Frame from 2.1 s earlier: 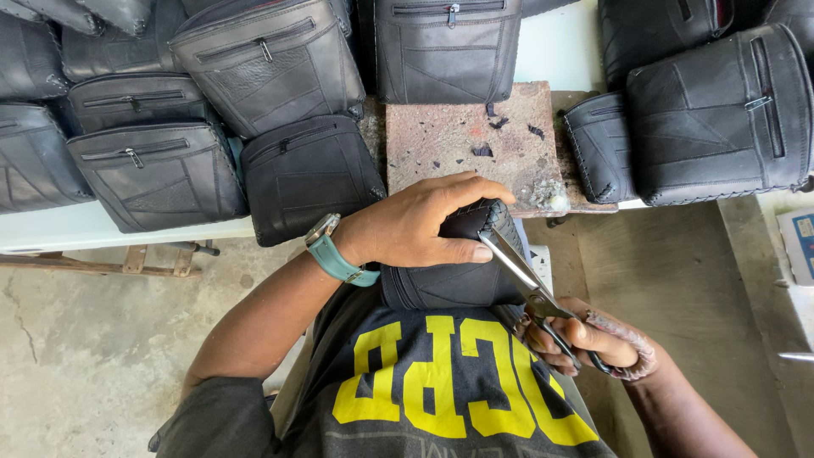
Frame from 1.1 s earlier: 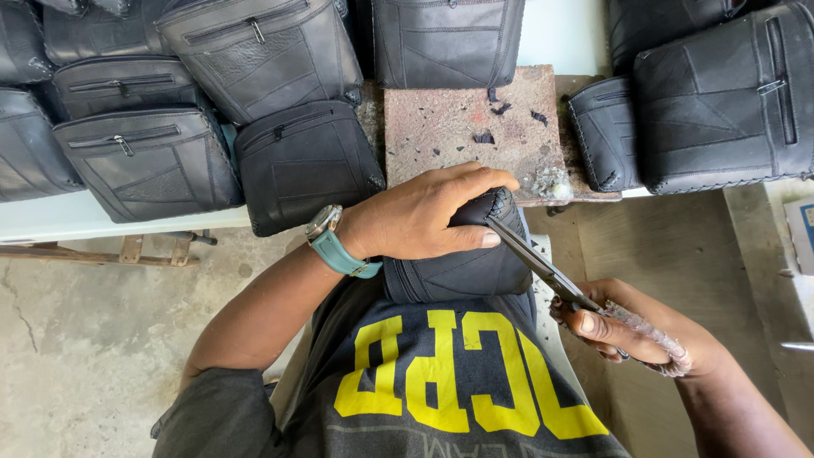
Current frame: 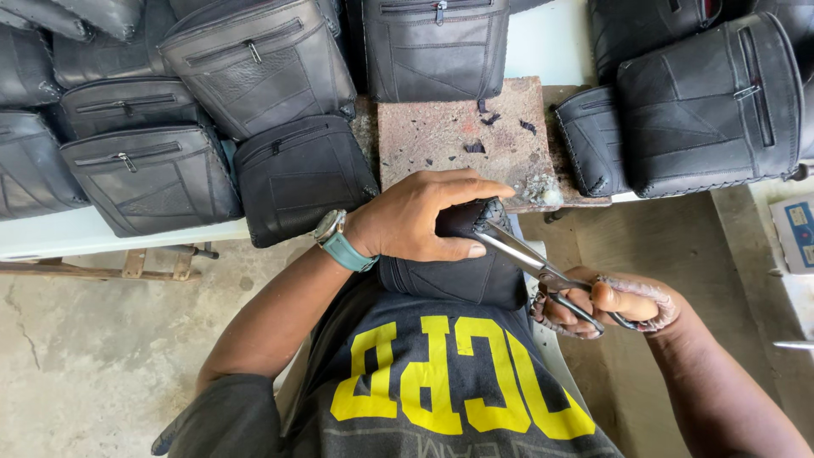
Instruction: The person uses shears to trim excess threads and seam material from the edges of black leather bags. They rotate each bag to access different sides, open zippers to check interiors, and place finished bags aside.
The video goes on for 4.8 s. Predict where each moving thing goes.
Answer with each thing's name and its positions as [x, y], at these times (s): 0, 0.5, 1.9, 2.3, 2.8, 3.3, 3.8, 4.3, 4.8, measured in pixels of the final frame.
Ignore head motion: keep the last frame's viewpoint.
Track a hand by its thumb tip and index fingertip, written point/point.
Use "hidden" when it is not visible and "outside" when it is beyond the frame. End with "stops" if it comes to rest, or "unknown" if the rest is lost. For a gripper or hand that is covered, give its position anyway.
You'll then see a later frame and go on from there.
metal shears with wrapped handles: [547, 272] [552, 260] [511, 192] [494, 189] [493, 172] [506, 159] [503, 161] [514, 170] [514, 170]
black leather zip bag with red lining: [455, 265] [451, 266] [281, 197] [279, 228] [278, 227] [369, 223] [353, 232] [373, 214] [506, 190]
left hand: [479, 253]/[510, 189] [477, 247]/[509, 196] [315, 149]/[372, 114] [289, 177]/[407, 157] [352, 197]/[452, 163] [370, 166]/[423, 148] [368, 181]/[417, 172] [406, 171]/[429, 167] [365, 127]/[423, 98]
right hand: [614, 286]/[576, 325] [606, 289]/[592, 304] [499, 225]/[527, 218] [499, 224]/[526, 207] [517, 200]/[532, 195] [522, 189]/[539, 173] [524, 191]/[541, 163] [497, 204]/[536, 122] [575, 179]/[572, 117]

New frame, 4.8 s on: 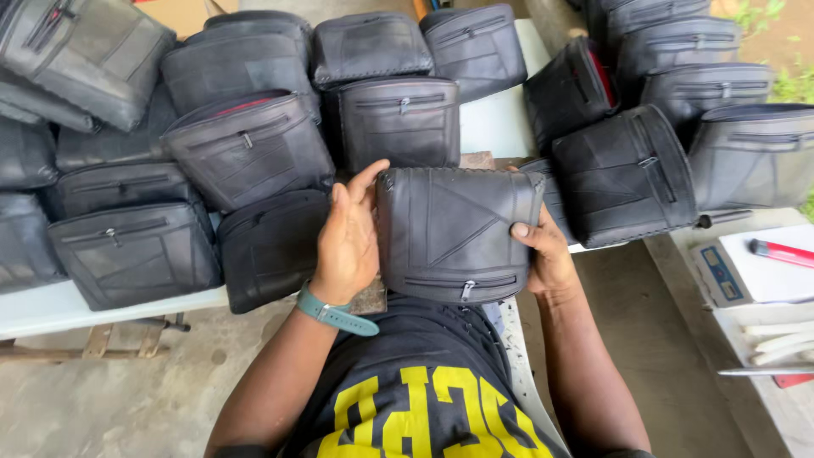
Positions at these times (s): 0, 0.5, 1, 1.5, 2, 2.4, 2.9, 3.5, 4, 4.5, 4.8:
metal shears with wrapped handles: [455, 213] [455, 213] [455, 213] [455, 213] [455, 213] [455, 213] [460, 210] [494, 355] [481, 329] [477, 333] [480, 342]
black leather zip bag with red lining: [458, 235] [430, 233] [393, 292] [414, 295] [426, 289] [415, 313] [412, 318] [413, 315] [414, 317] [417, 318] [417, 323]
left hand: [335, 187]/[384, 163] [383, 255]/[363, 132] [387, 228]/[387, 201] [407, 248]/[406, 229] [419, 227]/[418, 208] [413, 251]/[414, 221] [405, 273]/[404, 249] [431, 258]/[429, 237] [433, 257]/[437, 244] stops
right hand: [513, 223]/[508, 176] [470, 244]/[439, 235] [433, 274]/[427, 234] [439, 250]/[438, 252] [430, 261]/[444, 230] [408, 271]/[424, 265] [494, 235]/[495, 221] [539, 372]/[508, 397] [520, 337]/[514, 375] [514, 344]/[512, 379] [486, 382]/[496, 375]

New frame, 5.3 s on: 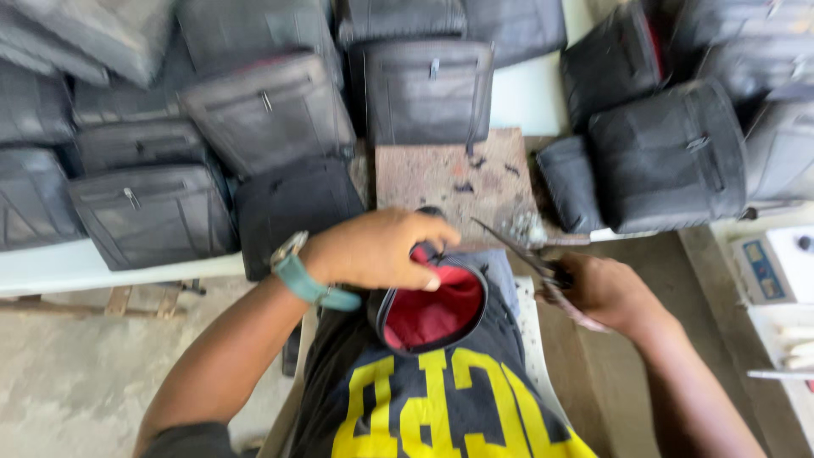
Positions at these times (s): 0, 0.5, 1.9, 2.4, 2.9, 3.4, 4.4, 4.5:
metal shears with wrapped handles: [537, 262] [492, 184] [446, 144] stops
black leather zip bag with red lining: [430, 293] [380, 184] outside outside stops
black leather zip bag with red lining: [610, 64] [610, 64] [610, 64] [596, 121] outside [512, 86] [430, 226] [412, 264]
left hand: [432, 286]/[452, 241] [322, 199]/[315, 189] outside unknown
right hand: [539, 291]/[557, 279] [484, 185]/[499, 123] [489, 110]/[488, 98] [561, 69]/[589, 21] outside [559, 96]/[590, 70] [467, 276]/[500, 224] [466, 288]/[504, 214]

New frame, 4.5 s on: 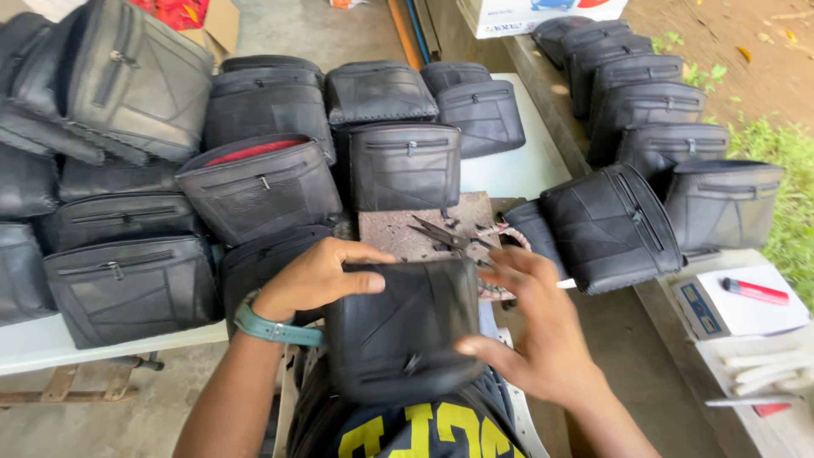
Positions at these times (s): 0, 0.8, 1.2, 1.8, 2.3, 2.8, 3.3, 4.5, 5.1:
metal shears with wrapped handles: [458, 242] [458, 242] [458, 242] [458, 242] [447, 239] [459, 240] [479, 358] [484, 344] [510, 348]
black leather zip bag with red lining: [404, 328] [369, 325] [376, 318] [376, 325] [402, 330] [372, 319] [379, 344] [388, 353] [400, 353]
left hand: [376, 286]/[388, 261] [341, 258]/[331, 253] [328, 254]/[316, 251] [328, 258]/[325, 255] [378, 270]/[374, 259] [386, 267]/[386, 252] [414, 332]/[436, 267] [433, 323]/[447, 277] [431, 306]/[443, 277]
right hand: [466, 347]/[494, 280] [435, 305]/[439, 297] [451, 284]/[443, 285] [449, 310]/[444, 295] [478, 266]/[478, 239] [472, 255]/[486, 233] [534, 390]/[496, 403] [526, 375]/[523, 397] [565, 367]/[534, 393]

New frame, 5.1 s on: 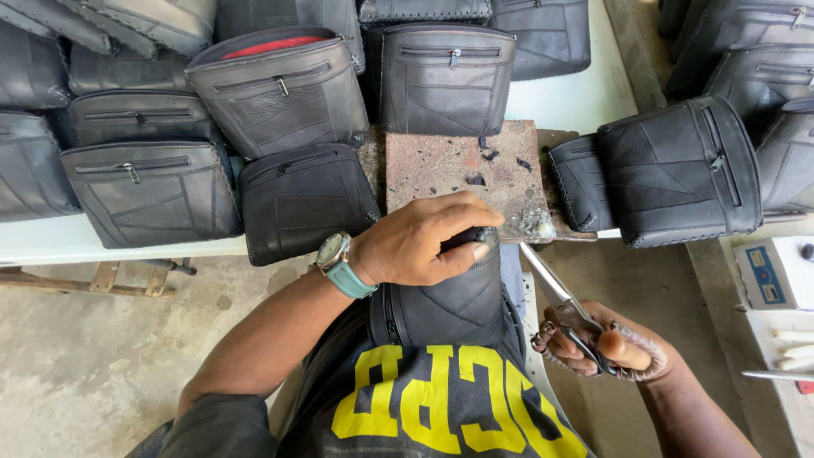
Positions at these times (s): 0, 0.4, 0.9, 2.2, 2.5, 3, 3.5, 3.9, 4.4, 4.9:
metal shears with wrapped handles: [574, 313] [546, 312] [549, 282] [539, 265] [540, 203] [519, 177] [524, 168] stops
black leather zip bag with red lining: [439, 299] [441, 298] [440, 301] [441, 289] [459, 262] [457, 261] [458, 245] [465, 237] [479, 231] [481, 229]
left hand: [478, 250]/[496, 218] [471, 281]/[493, 224] [470, 274]/[498, 233] [457, 255]/[482, 211] [433, 249]/[448, 195] [412, 255]/[427, 219] [428, 250]/[423, 235] [440, 258]/[443, 239] [456, 266]/[457, 253] [461, 262]/[465, 251]
right hand: [628, 336]/[579, 354] [611, 318]/[564, 352] [621, 298]/[581, 320] [536, 314]/[525, 301] [537, 238]/[558, 221] [535, 210]/[547, 191] [475, 241]/[473, 222] [467, 263]/[460, 246] [471, 259]/[470, 255] [474, 257]/[478, 252]

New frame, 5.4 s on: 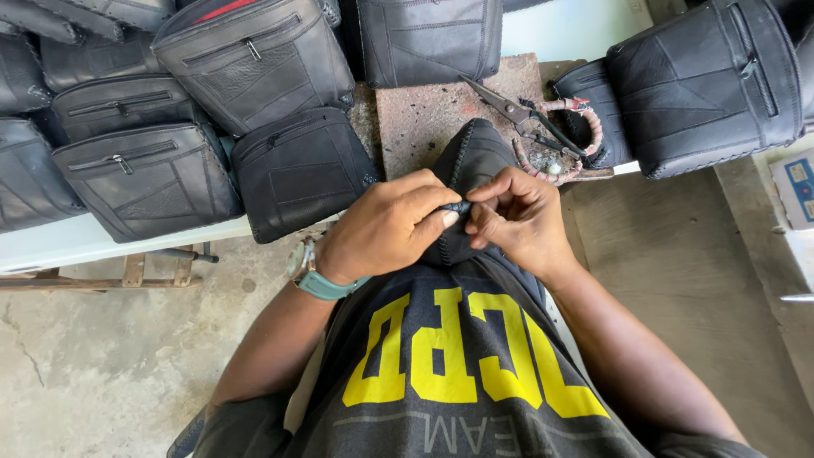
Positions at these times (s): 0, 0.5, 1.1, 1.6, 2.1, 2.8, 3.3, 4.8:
left hand: [451, 217]/[455, 204] [454, 201]/[453, 193] [457, 194]/[454, 186] [456, 189]/[451, 182] [453, 194]/[449, 183] [444, 203]/[447, 189] [445, 203]/[446, 189] [451, 189]/[448, 182]
right hand: [471, 212]/[474, 204] [467, 204]/[474, 195] [471, 190]/[472, 185] [466, 187]/[467, 185] [465, 178]/[464, 182] [463, 195]/[465, 185] [461, 197]/[464, 185] [460, 193]/[464, 179]

